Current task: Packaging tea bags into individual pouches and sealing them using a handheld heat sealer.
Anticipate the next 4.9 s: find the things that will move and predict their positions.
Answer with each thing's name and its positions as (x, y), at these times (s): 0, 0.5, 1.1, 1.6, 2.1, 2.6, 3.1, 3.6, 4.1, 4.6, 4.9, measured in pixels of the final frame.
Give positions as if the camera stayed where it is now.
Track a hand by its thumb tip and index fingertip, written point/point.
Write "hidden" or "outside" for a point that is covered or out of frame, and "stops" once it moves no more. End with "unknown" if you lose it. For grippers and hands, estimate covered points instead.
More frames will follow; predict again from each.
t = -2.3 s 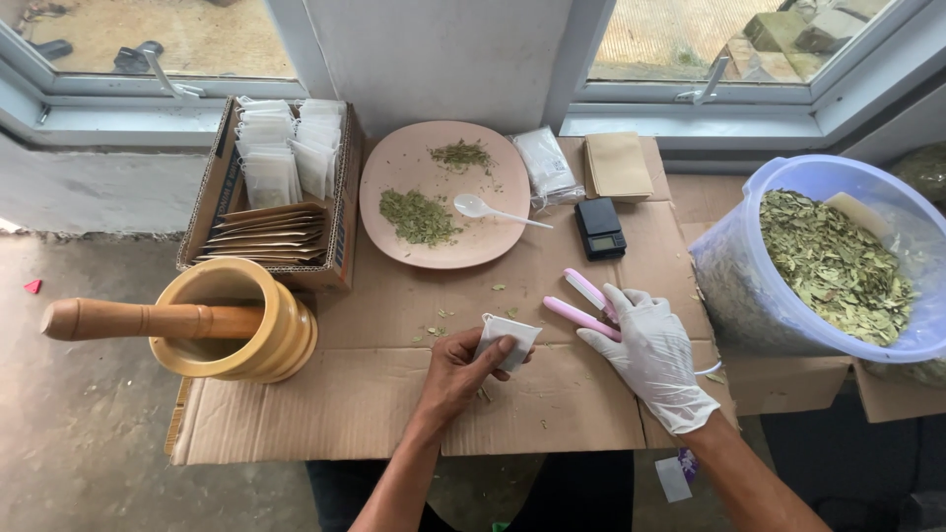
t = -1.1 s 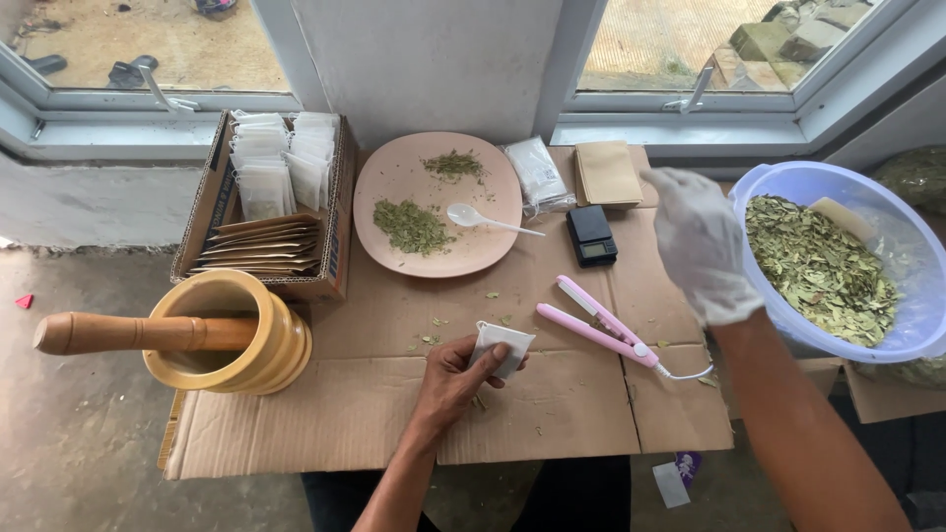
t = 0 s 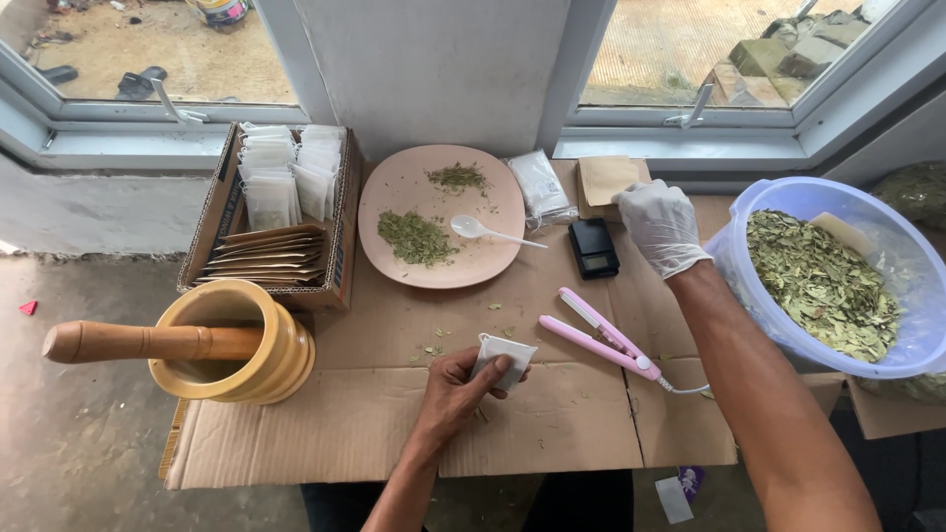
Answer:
white filled tea bag: (504, 362) (504, 360) (505, 362) (500, 363) (512, 359) (502, 353) (493, 348) (564, 287) (525, 325) (521, 319) (518, 316)
brown kraft paper pouch: (609, 180) (614, 182) (614, 187) (575, 221) (512, 359) (500, 353) (494, 355) (483, 356) (493, 353) (502, 336) (502, 327)
left hand: (507, 361)/(518, 363) (507, 359)/(517, 365) (507, 360)/(513, 373) (503, 362)/(510, 370) (517, 369)/(510, 377) (503, 358)/(500, 368) (509, 362)/(507, 359) (480, 367)/(476, 324) (479, 370)/(492, 296) (476, 318)/(473, 301) (509, 323)/(492, 301)
right hand: (643, 205)/(630, 208) (615, 213)/(622, 216) (659, 167)/(649, 182) (606, 211)/(600, 206) (517, 335)/(508, 326) (511, 332)/(511, 304) (512, 349)/(508, 341) (560, 298)/(545, 291) (520, 357)/(511, 343) (505, 340)/(507, 339) (510, 339)/(511, 339)

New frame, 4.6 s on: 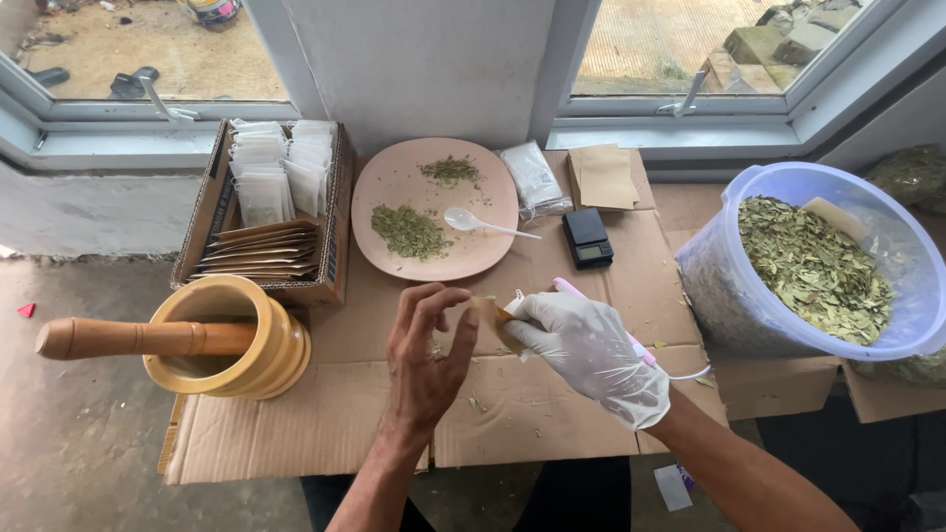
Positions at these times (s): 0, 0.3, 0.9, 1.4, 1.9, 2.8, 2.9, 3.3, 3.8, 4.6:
brown kraft paper pouch: (495, 324) (495, 315) (511, 334) (505, 310) (505, 289) (511, 337) (510, 339) (518, 337) (521, 347) (515, 345)
left hand: (470, 308)/(467, 291) (504, 312)/(487, 291) (495, 314)/(507, 294) (504, 322)/(509, 275) (497, 327)/(499, 277) (500, 368)/(522, 290) (500, 369)/(525, 290) (516, 358)/(531, 294) (528, 368)/(535, 310) (533, 373)/(525, 308)
right hand: (500, 330)/(502, 328) (505, 329)/(507, 328) (503, 326)/(502, 329) (503, 331)/(514, 321) (520, 304)/(538, 310) (516, 338)/(524, 321) (519, 344)/(533, 332) (544, 336)/(546, 338) (531, 343)/(531, 337) (525, 335)/(522, 331)

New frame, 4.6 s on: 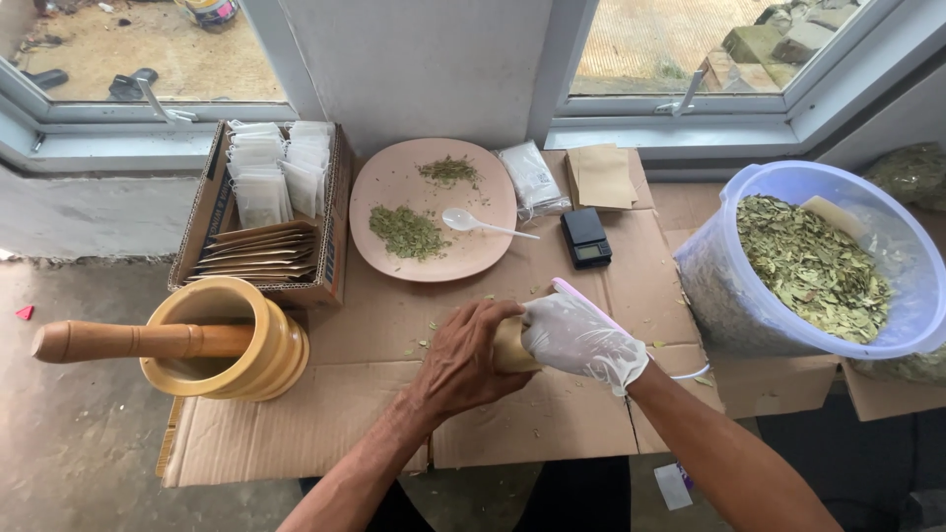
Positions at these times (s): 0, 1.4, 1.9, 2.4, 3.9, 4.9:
white filled tea bag: hidden (501, 291) (499, 294) (496, 300) (486, 299) (481, 300)
brown kraft paper pouch: (511, 344) (502, 326) (487, 314) (485, 311) (473, 312) (468, 314)
left hand: (529, 372)/(521, 307) (533, 349)/(490, 276) (516, 330)/(474, 273) (509, 325)/(476, 279) (500, 316)/(471, 287) (487, 319)/(458, 294)
right hand: (522, 334)/(519, 330) (511, 309)/(495, 261) (506, 309)/(498, 292) (499, 320)/(497, 304) (472, 307)/(467, 292) (485, 314)/(483, 308)

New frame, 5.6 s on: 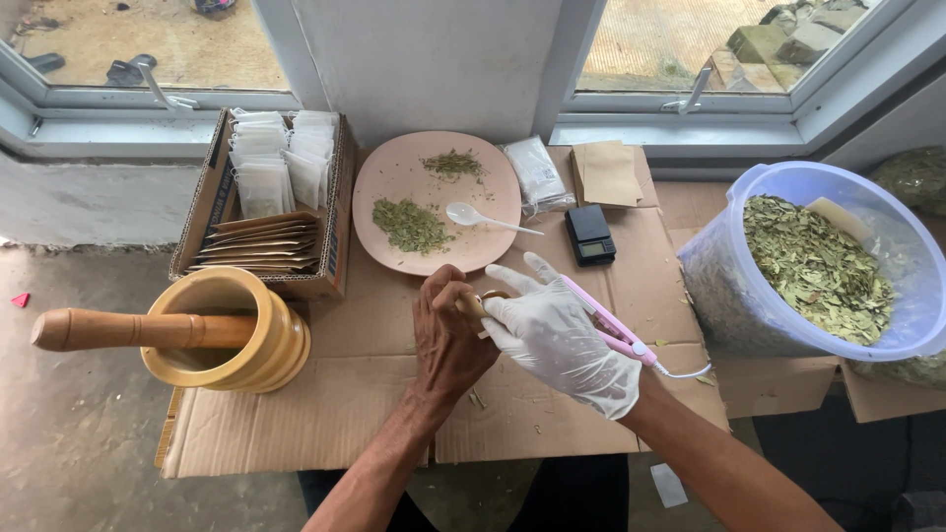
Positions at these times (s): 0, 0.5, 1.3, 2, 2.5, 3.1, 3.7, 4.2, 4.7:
brown kraft paper pouch: (475, 307) (485, 309) (499, 316) (496, 299) (497, 322) (493, 315) (509, 338) stops
left hand: (499, 316)/(467, 293) (509, 332)/(485, 279) (489, 330)/(496, 287) (479, 316)/(486, 286) (493, 296)/(499, 298) (497, 293)/(497, 291) (522, 300)/(519, 306) (494, 282)/(500, 289) (492, 285)/(495, 285)
right hand: (487, 319)/(490, 311) (501, 326)/(499, 324) (507, 311)/(504, 303) (544, 256)/(550, 204) (504, 294)/(506, 294) (523, 289)/(523, 294) (519, 304)/(524, 307) (526, 298)/(523, 304) (533, 295)/(534, 309)

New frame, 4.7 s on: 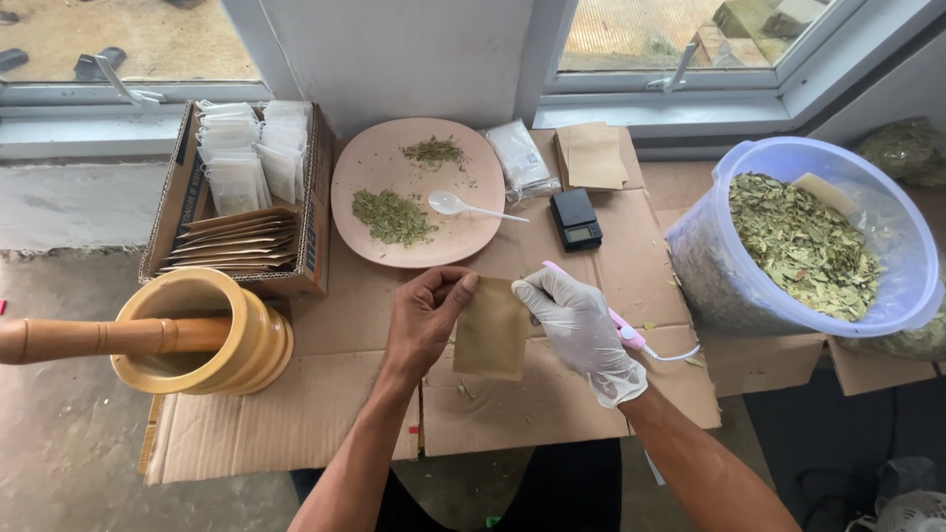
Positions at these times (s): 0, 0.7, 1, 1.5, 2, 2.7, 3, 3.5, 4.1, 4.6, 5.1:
brown kraft paper pouch: (491, 328) (491, 329) (497, 337) (510, 332) (486, 324) (485, 320) (501, 332) (507, 338) stops
pink handheld heat sealer: (608, 318) (608, 318) (608, 318) (608, 318) (608, 318) (587, 297) (563, 310) (551, 308) stops
left hand: (473, 276)/(477, 276) (487, 282)/(490, 284) (483, 295)/(486, 279) (491, 286)/(493, 260) (484, 304)/(483, 291) (486, 307)/(482, 298) (509, 320)/(508, 311) (508, 323)/(508, 313) (515, 340)/(516, 332) stops
right hand: (516, 284)/(519, 299) (517, 287)/(516, 293) (518, 285)/(510, 275) (534, 286)/(540, 255) (571, 301)/(597, 249) (581, 341)/(588, 284) (542, 349)/(552, 302) (548, 333)/(551, 314) (552, 325)/(555, 320) stops

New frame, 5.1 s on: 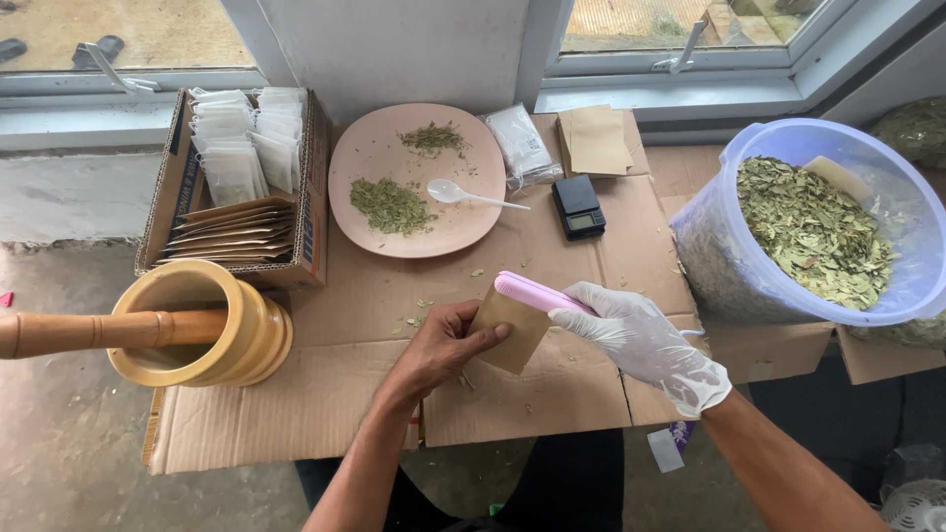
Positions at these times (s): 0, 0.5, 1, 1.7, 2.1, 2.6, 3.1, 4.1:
brown kraft paper pouch: (510, 328) (501, 322) (498, 321) (496, 323) (494, 325) (494, 327) (494, 326) (450, 286)
pink handheld heat sealer: (550, 299) (545, 293) (542, 291) stops
left hand: (518, 333)/(520, 327) (510, 324)/(510, 319) (501, 325)/(497, 322) (497, 322)/(495, 321) (497, 320)/(495, 322) (495, 319)/(496, 320) (496, 321)/(497, 322) (438, 277)/(458, 266)
right hand: (552, 314)/(556, 315) (541, 304)/(545, 306) (537, 300)/(542, 306) (532, 298)/(538, 307) (528, 296)/(535, 305) (528, 299)/(536, 307) (533, 303)/(535, 294) (542, 302)/(559, 248)

